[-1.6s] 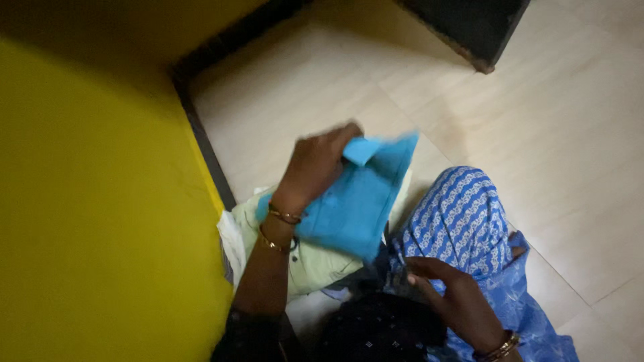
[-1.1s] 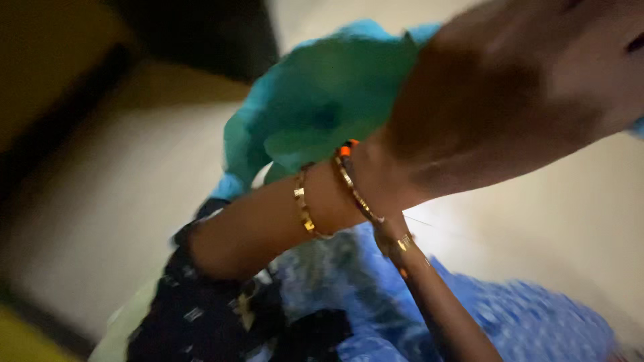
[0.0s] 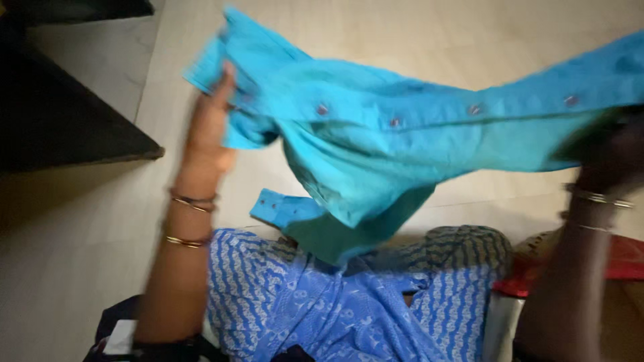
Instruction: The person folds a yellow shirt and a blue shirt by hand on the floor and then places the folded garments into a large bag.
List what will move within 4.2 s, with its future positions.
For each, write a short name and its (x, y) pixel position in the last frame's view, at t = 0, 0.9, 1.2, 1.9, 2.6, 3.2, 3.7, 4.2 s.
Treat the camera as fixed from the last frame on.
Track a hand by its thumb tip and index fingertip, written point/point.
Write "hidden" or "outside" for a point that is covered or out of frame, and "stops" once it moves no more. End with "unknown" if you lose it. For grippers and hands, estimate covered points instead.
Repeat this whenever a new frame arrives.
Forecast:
turquoise blue button-up shirt: (387, 136) (409, 190) (411, 195) (402, 193) (400, 189) (401, 193) (402, 188) (405, 193)
left hand: (232, 82)/(243, 81) (330, 226)/(334, 218) (340, 227)/(342, 222) (331, 223)/(331, 221) (335, 222)/(332, 216) (339, 224)/(330, 214) (338, 222)/(329, 213) (333, 221)/(333, 216)

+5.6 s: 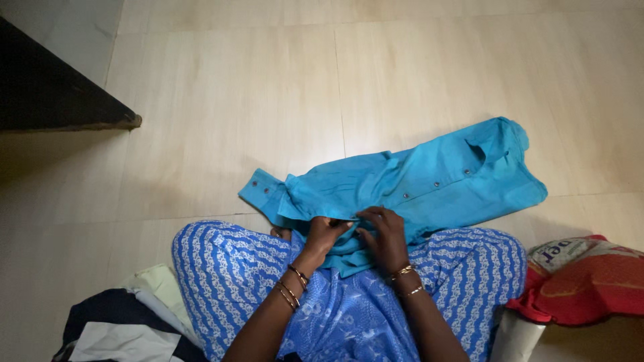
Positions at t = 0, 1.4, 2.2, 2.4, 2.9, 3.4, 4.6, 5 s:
turquoise blue button-up shirt: (411, 191) (402, 188) (408, 193) (409, 193) (400, 196) (389, 204) (380, 192) (384, 193)
left hand: (351, 225)/(352, 218) (348, 219)/(346, 216) (354, 223)/(350, 220) (354, 220)/(353, 213) (349, 221)/(343, 214) (328, 198)/(333, 204) (347, 217)/(346, 206) (356, 224)/(357, 221)
right hand: (360, 230)/(362, 214) (356, 216)/(357, 215) (358, 219)/(358, 217) (376, 205)/(376, 206) (327, 240)/(322, 223) (369, 255)/(383, 250) (358, 216)/(362, 211) (370, 212)/(370, 210)

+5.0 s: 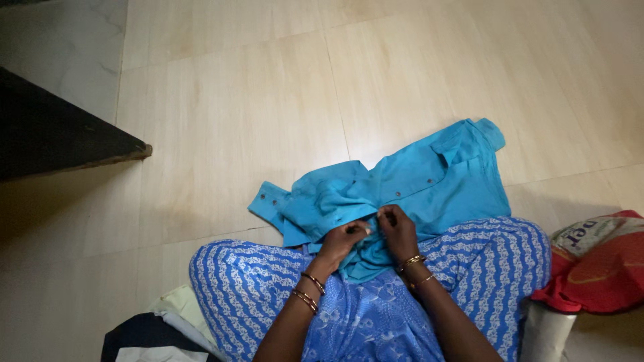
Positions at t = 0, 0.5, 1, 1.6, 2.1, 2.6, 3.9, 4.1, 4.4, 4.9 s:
left hand: (367, 229)/(368, 226) (353, 235)/(346, 217) (345, 221)/(345, 213) (360, 221)/(362, 222) (362, 222)/(360, 224) (365, 222)/(363, 224) (364, 226)/(366, 220) (366, 228)/(368, 222) (364, 221)/(367, 219) (367, 228)/(365, 216)
right hand: (380, 216)/(381, 214) (365, 230)/(368, 224) (382, 217)/(380, 204) (390, 211)/(390, 205) (375, 225)/(376, 213) (371, 220)/(373, 215) (369, 221)/(369, 219) (373, 219)/(373, 221) (390, 210)/(387, 210) (364, 226)/(362, 218)

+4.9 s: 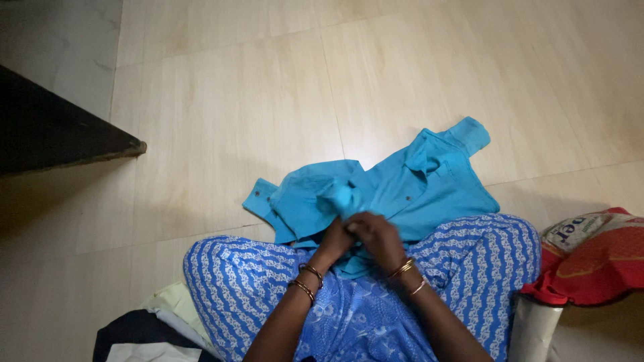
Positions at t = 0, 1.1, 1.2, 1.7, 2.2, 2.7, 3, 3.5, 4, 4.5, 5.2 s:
turquoise blue button-up shirt: (379, 197) (379, 199) (380, 200) (379, 200) (377, 199) (376, 199) (370, 198) (367, 196) (370, 205) (367, 208) (364, 198)
left hand: (361, 228)/(359, 215) (377, 224)/(373, 217) (375, 224)/(373, 219) (379, 228)/(373, 225) (374, 228)/(375, 223) (370, 226)/(372, 221) (363, 226)/(367, 226) (366, 222)/(361, 227) (355, 214)/(354, 212) (347, 214)/(352, 214) (367, 220)/(366, 215)
right hand: (358, 225)/(357, 217) (383, 220)/(382, 216) (382, 221)/(383, 217) (388, 219)/(388, 220) (378, 223)/(379, 222) (387, 215)/(388, 212) (414, 200)/(411, 200) (381, 205)/(376, 194) (413, 202)/(418, 196) (413, 216)/(411, 201) (375, 218)/(379, 216)

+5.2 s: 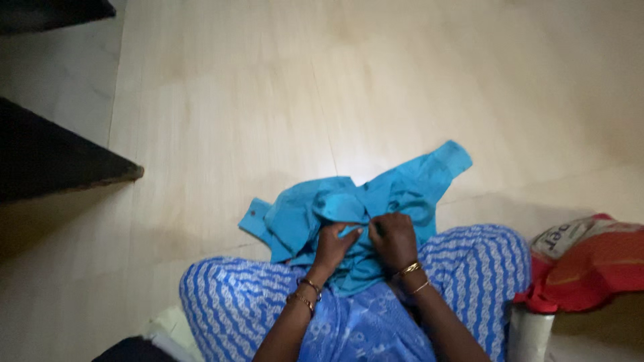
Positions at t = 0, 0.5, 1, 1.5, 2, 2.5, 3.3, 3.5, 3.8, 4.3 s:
turquoise blue button-up shirt: (357, 208) (355, 213) (358, 209) (355, 209) (352, 206) (344, 220) (401, 163) (401, 163) (415, 174) (402, 191)
left hand: (361, 229)/(360, 224) (358, 232)/(357, 230) (357, 229)/(357, 227) (361, 234)/(357, 229) (362, 230)/(366, 223) (297, 258)/(268, 230) (263, 215)/(246, 189) (268, 212)/(255, 179) (305, 215)/(307, 215) (319, 176)/(331, 186)
right hand: (369, 227)/(373, 225) (365, 233)/(368, 230) (365, 228)/(365, 225) (367, 228)/(365, 228) (419, 192)/(419, 188) (370, 246)/(365, 214) (431, 192)/(449, 171) (374, 223)/(378, 198) (352, 240)/(349, 233) (348, 333)/(331, 314)

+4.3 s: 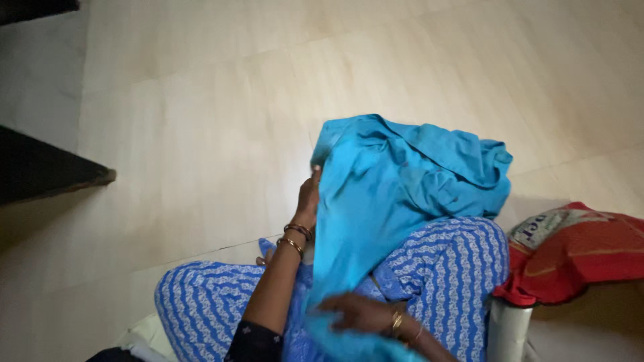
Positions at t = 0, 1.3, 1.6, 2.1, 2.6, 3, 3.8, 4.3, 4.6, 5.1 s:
turquoise blue button-up shirt: (397, 186) (375, 174) (370, 169) (371, 174) (369, 168) (372, 178) (377, 185) (377, 195) (384, 194) (402, 189)
left hand: (317, 169)/(329, 179) (270, 191)/(266, 181) (312, 212)/(309, 199) (269, 199)/(270, 192) (279, 202)/(275, 199) (289, 200)/(287, 192) (309, 227)/(307, 227) (284, 170)/(273, 165) (285, 192)/(290, 178) (321, 219)/(323, 214)
right hand: (338, 324)/(323, 305) (409, 194)/(413, 173) (374, 322)/(350, 262) (487, 194)/(483, 181) (395, 177)/(407, 152) (382, 218)/(396, 217) (314, 235)/(313, 225) (303, 266)/(305, 256) (316, 249)/(321, 239) (334, 231)/(335, 223)

